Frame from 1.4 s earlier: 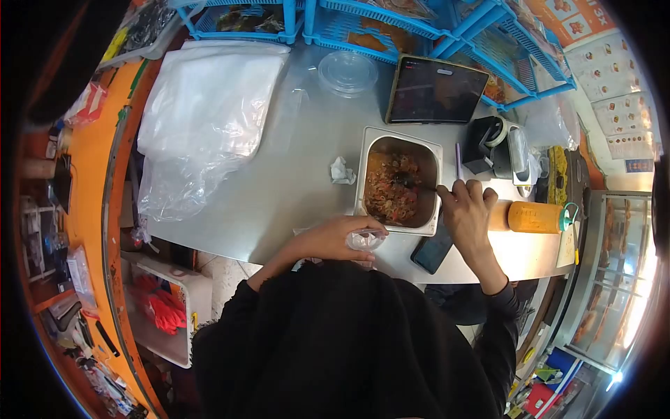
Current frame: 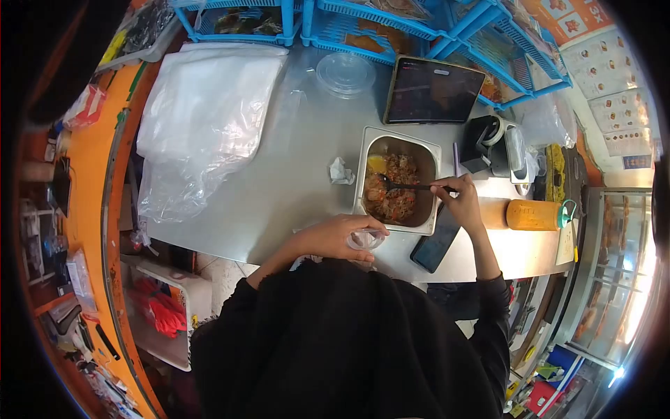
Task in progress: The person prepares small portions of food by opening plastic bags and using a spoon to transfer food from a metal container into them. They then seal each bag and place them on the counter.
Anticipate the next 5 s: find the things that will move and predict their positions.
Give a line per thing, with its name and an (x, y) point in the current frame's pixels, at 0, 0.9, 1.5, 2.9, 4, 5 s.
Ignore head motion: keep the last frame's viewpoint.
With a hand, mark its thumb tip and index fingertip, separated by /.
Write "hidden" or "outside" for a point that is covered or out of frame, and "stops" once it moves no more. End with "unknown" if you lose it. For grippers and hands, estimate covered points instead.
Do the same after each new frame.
small clear plastic cup: (364, 239) (332, 179) (331, 174) (397, 178) (406, 172) (395, 172)
long black spoon: (406, 186) (395, 220) (425, 216) (455, 200) (450, 186) (451, 178)
left hand: (372, 263)/(384, 234) (341, 196)/(336, 166) (331, 177)/(326, 160) (387, 192)/(399, 143) (411, 201)/(417, 162) (394, 185)/(395, 155)
right hand: (432, 190)/(433, 184) (421, 228)/(419, 223) (444, 224)/(442, 227) (484, 216)/(482, 219) (492, 200)/(481, 196) (502, 197)/(505, 197)

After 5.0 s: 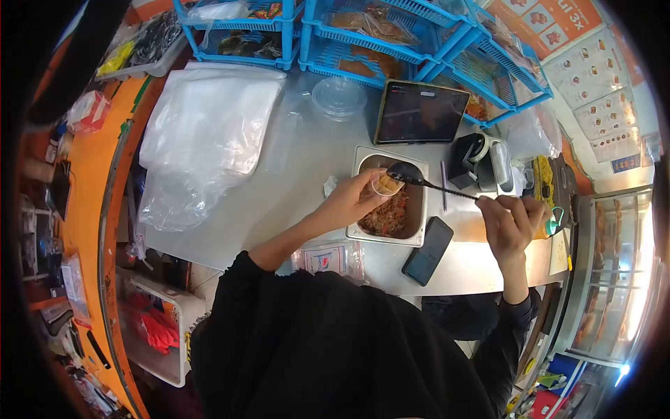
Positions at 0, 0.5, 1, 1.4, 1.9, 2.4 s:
small clear plastic cup: (384, 185) (390, 196) (385, 197) (385, 200) (379, 195) (392, 200)
long black spoon: (434, 186) (431, 197) (433, 188) (430, 191) (450, 187) (422, 205)
left hand: (383, 198)/(383, 170) (384, 206)/(390, 174) (380, 211)/(383, 186) (374, 210)/(377, 198) (370, 213)/(379, 190) (379, 208)/(394, 187)
right hand: (483, 202)/(485, 200) (469, 199)/(470, 195) (465, 187)/(467, 179) (460, 190)/(461, 184) (470, 194)/(469, 193) (410, 214)/(405, 208)

